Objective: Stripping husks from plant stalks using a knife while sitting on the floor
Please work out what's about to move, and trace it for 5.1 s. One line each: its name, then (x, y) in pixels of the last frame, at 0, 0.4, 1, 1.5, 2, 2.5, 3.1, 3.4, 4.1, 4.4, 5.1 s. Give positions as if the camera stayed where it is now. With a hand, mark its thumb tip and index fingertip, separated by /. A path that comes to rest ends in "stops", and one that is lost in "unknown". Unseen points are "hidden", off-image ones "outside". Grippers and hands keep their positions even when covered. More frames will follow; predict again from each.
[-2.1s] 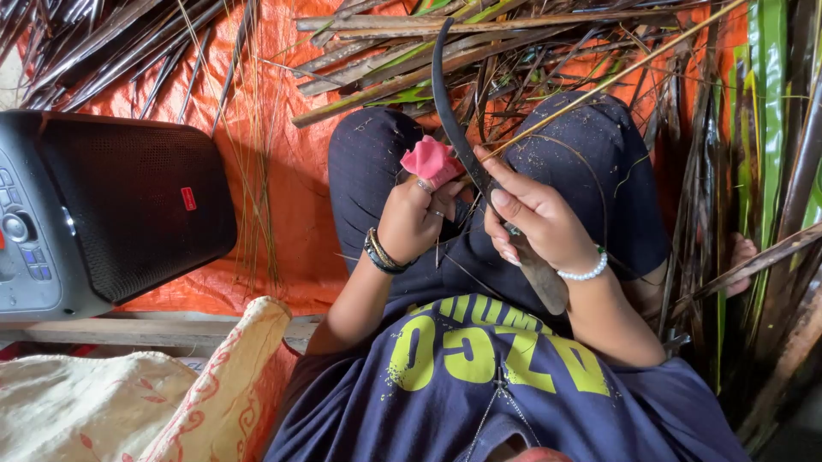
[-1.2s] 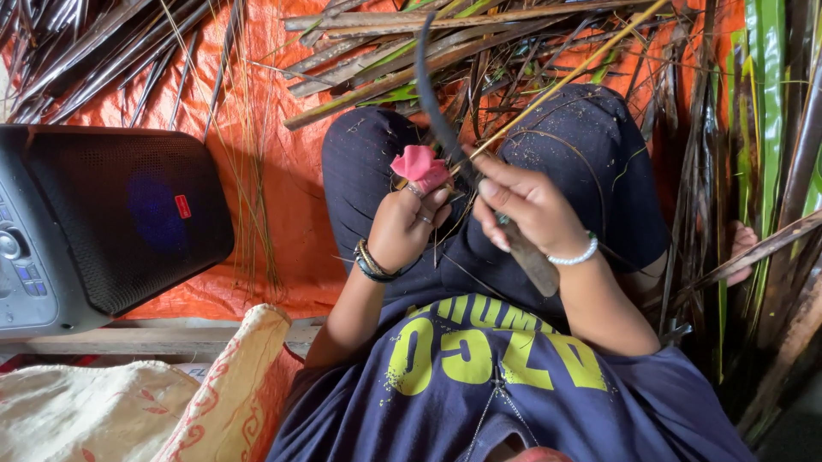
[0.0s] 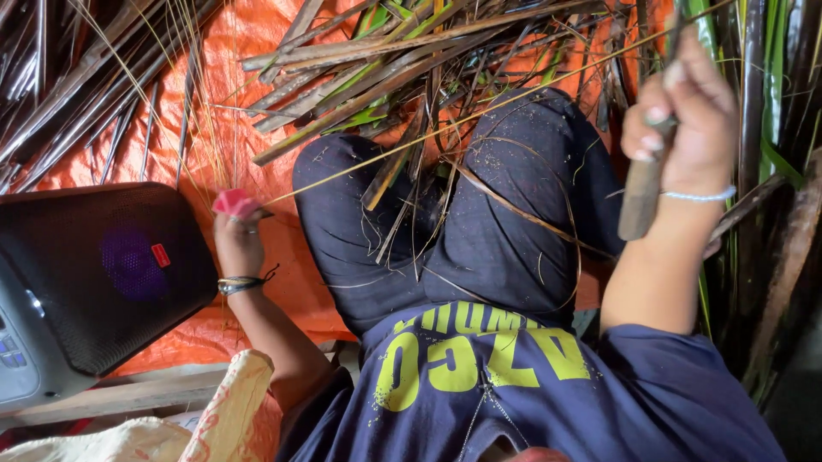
curved knife with wooden handle: (667, 90) (732, 75) (782, 64) (560, 113) (428, 168) (427, 164) (433, 177) (434, 178) (481, 142) (482, 142) (550, 96)
thin yellow palm midrib: (495, 107) (460, 105) (126, 100) (348, 67) (580, 75) (577, 87) (528, 80) (521, 85) (507, 108) (503, 112) (479, 112)
left hand: (253, 214)/(262, 207) (199, 222)/(201, 215) (147, 234)/(141, 228) (354, 167)/(335, 154) (424, 182)/(413, 192) (413, 176)/(415, 172) (411, 184)/(417, 162) (417, 189)/(418, 174) (391, 196)/(404, 187) (375, 203)/(386, 193) (292, 208)/(311, 200)

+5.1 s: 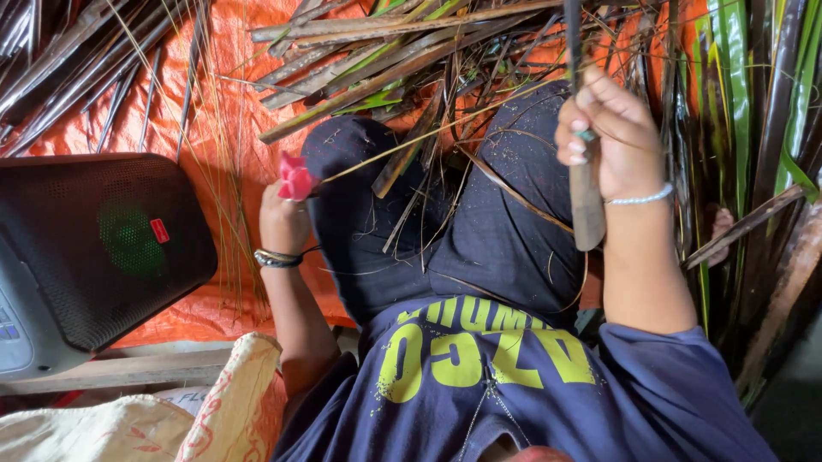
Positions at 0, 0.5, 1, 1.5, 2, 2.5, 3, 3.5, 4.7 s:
curved knife with wooden handle: (575, 92) (773, 59) (681, 10) (441, 178) (446, 185) (456, 182) (534, 126) (484, 156) (452, 176)
thin yellow palm midrib: (495, 103) (438, 109) (321, 100) (533, 69) (522, 78) (523, 79) (518, 104) (506, 130) (495, 103)
left hand: (294, 190)/(315, 182) (232, 209)/(228, 193) (306, 166)/(306, 161) (418, 174)/(421, 167) (423, 181)/(425, 192) (423, 180)/(419, 198) (396, 201)/(390, 215) (403, 201)/(401, 215) (356, 202)/(358, 211)
right hand: (581, 95)/(569, 74) (774, 20)/(786, 29) (675, 32)/outside (452, 188)/(434, 151) (456, 192)/(435, 158) (463, 187)/(440, 156) (541, 134)/(527, 91) (508, 169)/(486, 125) (468, 187)/(441, 147)

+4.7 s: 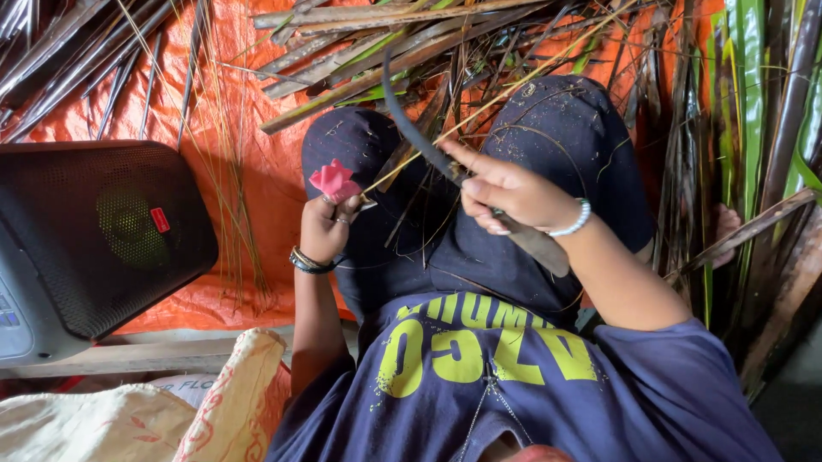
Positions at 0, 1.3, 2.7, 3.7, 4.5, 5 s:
curved knife with wooden handle: (455, 173) (464, 164) (567, 102) (497, 181) (777, 68) (595, 139)
thin yellow palm midrib: (501, 98) (501, 104) (495, 98) (549, 112) (387, 71) (77, 165)
left hand: (357, 196)/(359, 205) (353, 205)/(359, 209) (318, 204)/(321, 208) (459, 181)/(469, 193) (304, 201)/(310, 201) (137, 146)/(154, 134)
right hand: (471, 185)/(445, 142) (483, 176)/(455, 134) (581, 117)/(563, 60) (516, 194)/(489, 151) (775, 46)/outside (602, 143)/(572, 106)

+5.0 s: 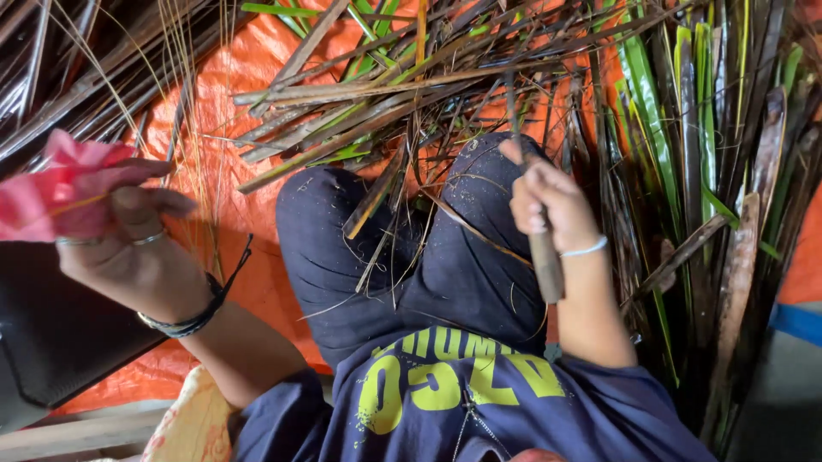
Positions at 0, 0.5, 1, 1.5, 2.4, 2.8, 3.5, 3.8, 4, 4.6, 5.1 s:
curved knife with wooden handle: (527, 173) (420, 217) (458, 196) (428, 203) (410, 204) (416, 199) (406, 226) (438, 155) (458, 152) (481, 128) (419, 223)
thin yellow palm midrib: (71, 205) (356, 201) (397, 195) (392, 239) (378, 236) (381, 225) (382, 250) (398, 234) (389, 227) (401, 218) (402, 206)
left hand: (126, 189)/(141, 179) (275, 218)/(291, 214) (337, 248)/(341, 235) (414, 221)/(403, 221) (396, 204)/(405, 202) (387, 212)/(395, 218) (393, 243)/(389, 242) (395, 253)/(386, 253) (385, 252)/(377, 251) (389, 249)/(380, 218) (395, 230)/(396, 218)
right hand: (531, 176)/(506, 149) (421, 212)/(395, 193) (458, 179)/(453, 186) (433, 202)/(439, 223) (418, 210)/(396, 185) (426, 201)/(407, 180) (417, 233)/(388, 209) (445, 160)/(425, 157) (470, 167)/(440, 136) (479, 142)/(458, 99) (435, 235)/(401, 204)

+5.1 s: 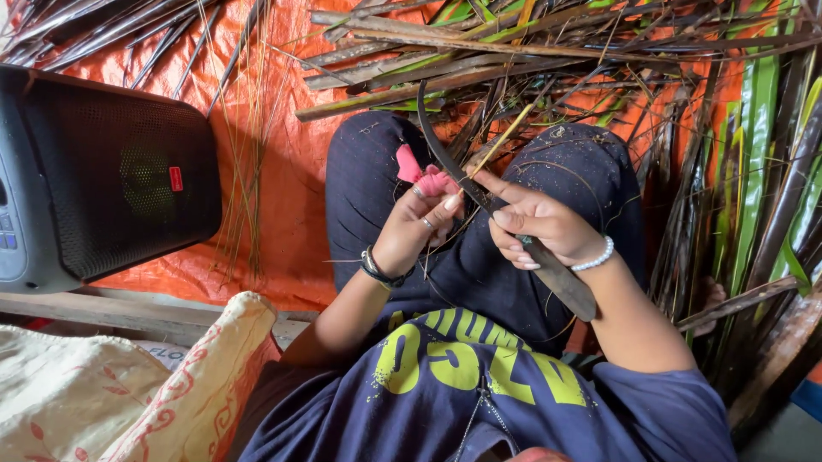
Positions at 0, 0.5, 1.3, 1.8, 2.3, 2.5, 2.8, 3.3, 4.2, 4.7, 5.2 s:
curved knife with wooden handle: (485, 200) (499, 180) (578, 133) (543, 147) (477, 202) (546, 144) (505, 183) (562, 142) (547, 139) (547, 136) (501, 117)
thin yellow palm midrib: (469, 177) (466, 179) (460, 184) (466, 190) (472, 188) (469, 192) (466, 187) (393, 173) (215, 140) (246, 138) hidden
left hand: (455, 200)/(458, 188) (453, 195)/(457, 196) (451, 201)/(453, 200) (460, 202)/(461, 201) (463, 202)/(461, 199) (460, 203)/(463, 203) (455, 197)/(458, 199) (411, 185)/(414, 177) (223, 145)/(186, 98) (244, 182)/(218, 170) (564, 46)/(573, 34)
right hand: (499, 217)/(471, 175) (517, 195)/(495, 150) (581, 144)/(553, 102) (551, 158)/(526, 122) (488, 216)/(463, 175) (553, 154)/(542, 153) (523, 197)/(505, 160) (563, 145)/(551, 108) (545, 142)/(541, 102) (547, 137)/(541, 102) (497, 110)/(500, 108)

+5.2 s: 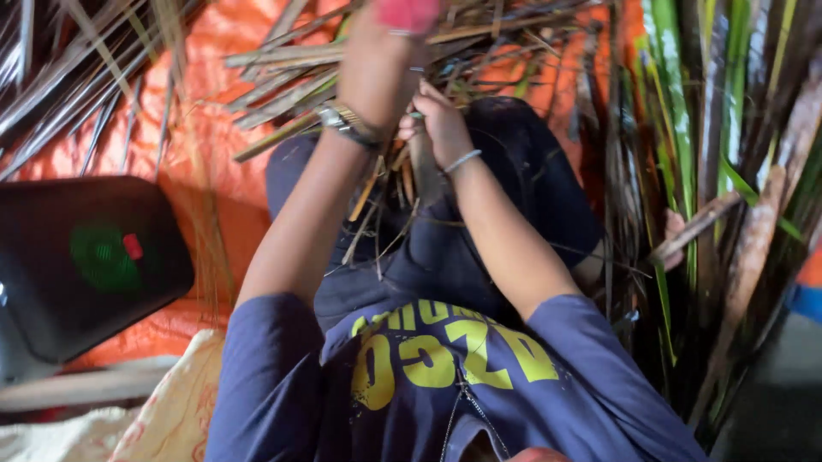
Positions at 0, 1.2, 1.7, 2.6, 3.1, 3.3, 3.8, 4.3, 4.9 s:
curved knife with wooden handle: (416, 115) (412, 65) (424, 63) (441, 89) (423, 95) (443, 85) (490, 133) (506, 79) (429, 88)
long brown palm leaflet: hidden (699, 175) (657, 98) (442, 62) (332, 44) (399, 35) (444, 48) (508, 42) (496, 47)
left hand: (427, 40)/(429, 28) (670, 203)/(675, 203) (650, 115)/(645, 108) unknown
right hand: (411, 111)/(413, 108) (411, 51)/(404, 47) (422, 58)/(422, 61) (433, 82)/(440, 85) (418, 93)/(413, 70) (441, 92)/(433, 60) (483, 149)/(486, 105) (464, 73)/(489, 50) (421, 121)/(432, 113)

